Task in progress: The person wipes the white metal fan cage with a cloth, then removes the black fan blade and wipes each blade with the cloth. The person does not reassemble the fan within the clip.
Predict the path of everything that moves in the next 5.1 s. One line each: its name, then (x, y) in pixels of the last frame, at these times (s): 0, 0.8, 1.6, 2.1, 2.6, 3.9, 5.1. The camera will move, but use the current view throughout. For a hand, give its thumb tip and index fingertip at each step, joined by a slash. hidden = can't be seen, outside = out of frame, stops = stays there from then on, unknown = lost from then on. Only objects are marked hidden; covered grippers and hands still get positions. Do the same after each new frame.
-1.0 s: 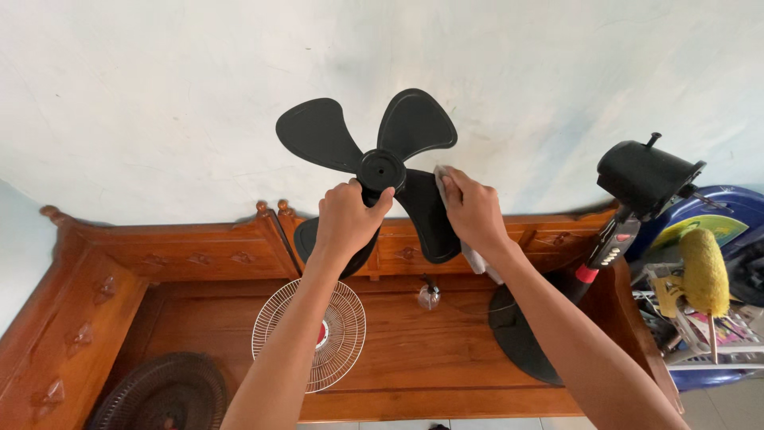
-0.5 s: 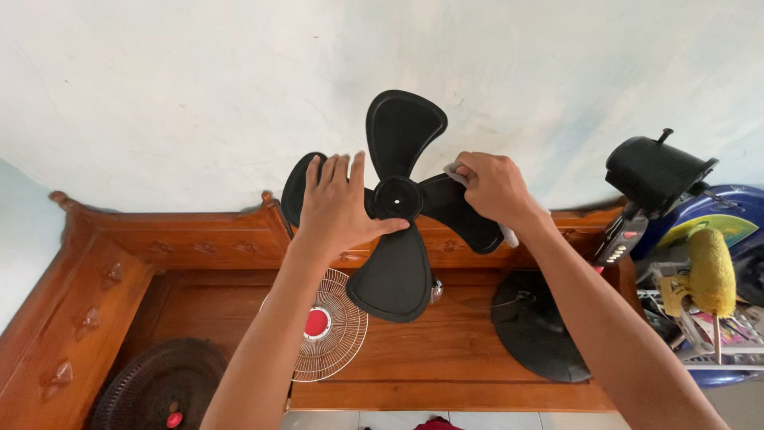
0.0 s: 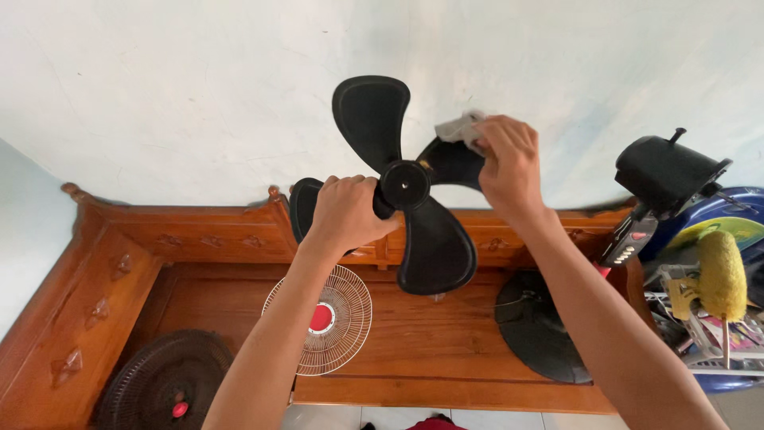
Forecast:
black four-blade fan propeller: (405, 185) (393, 160) (388, 159) (387, 155) (383, 156) (383, 164) (387, 155)
light gray cloth: (463, 130) (428, 183) (447, 159) (437, 177) (437, 192) (441, 195) (450, 186)
left hand: (395, 219)/(373, 208) (390, 191)/(370, 189) (387, 193)/(369, 197) (389, 189)/(372, 196) (381, 188)/(371, 192) (382, 195)/(367, 203) (385, 189)/(373, 195)
right hand: (493, 147)/(470, 133) (429, 217)/(418, 212) (434, 193)/(422, 189) (431, 210)/(419, 202) (425, 217)/(419, 212) (417, 229)/(416, 206) (433, 217)/(418, 202)

